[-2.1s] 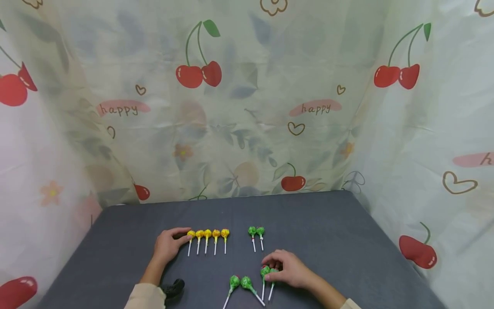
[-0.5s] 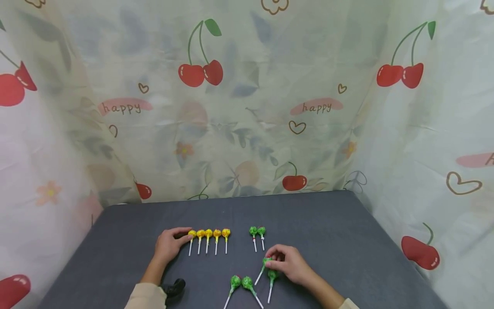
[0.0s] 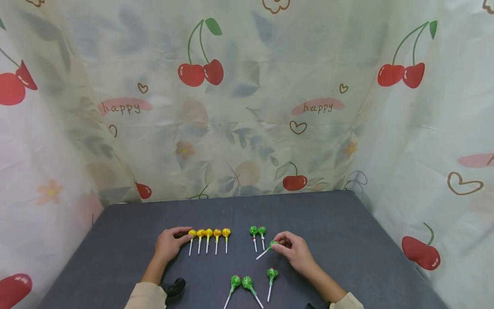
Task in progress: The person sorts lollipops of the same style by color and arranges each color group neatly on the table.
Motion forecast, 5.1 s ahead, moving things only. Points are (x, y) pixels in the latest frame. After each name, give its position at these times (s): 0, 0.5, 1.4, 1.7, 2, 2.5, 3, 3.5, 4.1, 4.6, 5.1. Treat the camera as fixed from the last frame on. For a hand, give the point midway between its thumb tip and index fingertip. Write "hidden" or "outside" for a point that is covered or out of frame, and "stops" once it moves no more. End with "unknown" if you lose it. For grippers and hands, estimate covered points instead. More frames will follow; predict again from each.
green lollipop: (271, 246) (277, 233) (276, 231) (275, 232) (271, 232) stops
right hand: (273, 240) (278, 228) (273, 223) (271, 224) stops

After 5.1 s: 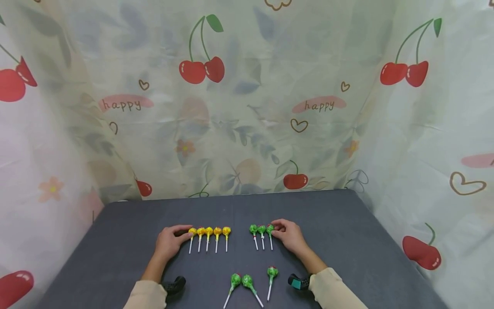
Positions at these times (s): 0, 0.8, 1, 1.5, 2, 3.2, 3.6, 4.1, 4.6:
right hand: (270, 226) (271, 224) (269, 221) (256, 221) (254, 225) (255, 221) (253, 219) (243, 235) (234, 258)

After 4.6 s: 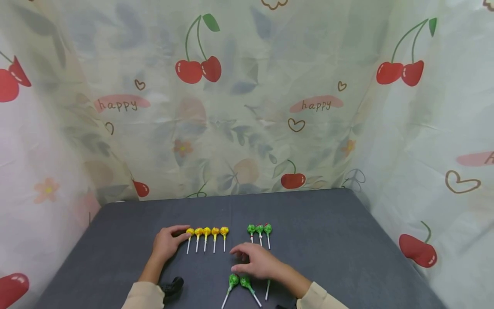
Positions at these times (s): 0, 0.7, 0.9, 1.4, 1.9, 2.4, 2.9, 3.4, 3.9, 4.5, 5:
green lollipop: (232, 283) (232, 283) (232, 283) (232, 278) (235, 263) (244, 248) (254, 235) (265, 228) (275, 228) (280, 233) (277, 232)
right hand: (232, 258) (231, 274) (231, 275) (231, 271) (234, 256) (242, 241) (253, 228) (263, 223) (273, 221) stops

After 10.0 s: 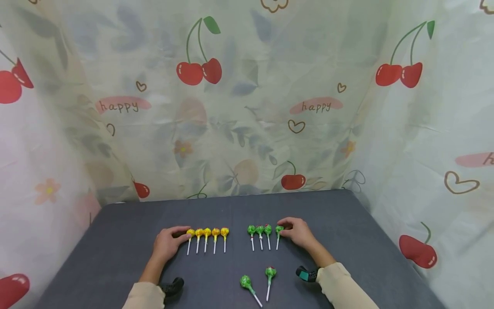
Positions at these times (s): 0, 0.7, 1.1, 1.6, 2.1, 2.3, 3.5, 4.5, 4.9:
green lollipop: (270, 276) (270, 276) (270, 276) (270, 276) (270, 276) (270, 276) (272, 274) (288, 235) (287, 232)
right hand: (277, 225) (274, 224) (275, 219) (271, 226) (266, 249) (267, 257) (270, 265) (284, 229) (283, 226)

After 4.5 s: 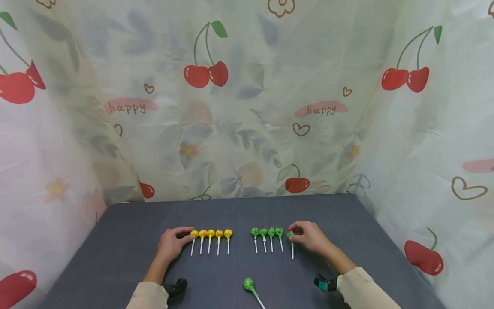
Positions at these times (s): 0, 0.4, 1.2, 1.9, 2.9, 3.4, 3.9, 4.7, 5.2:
green lollipop: (251, 287) (251, 287) (251, 287) (251, 287) (251, 287) (251, 287) (251, 287) (258, 277) (271, 263)
right hand: (287, 232) (286, 229) (284, 227) (285, 222) (259, 230) (246, 261) (245, 277) (254, 270) (267, 257)

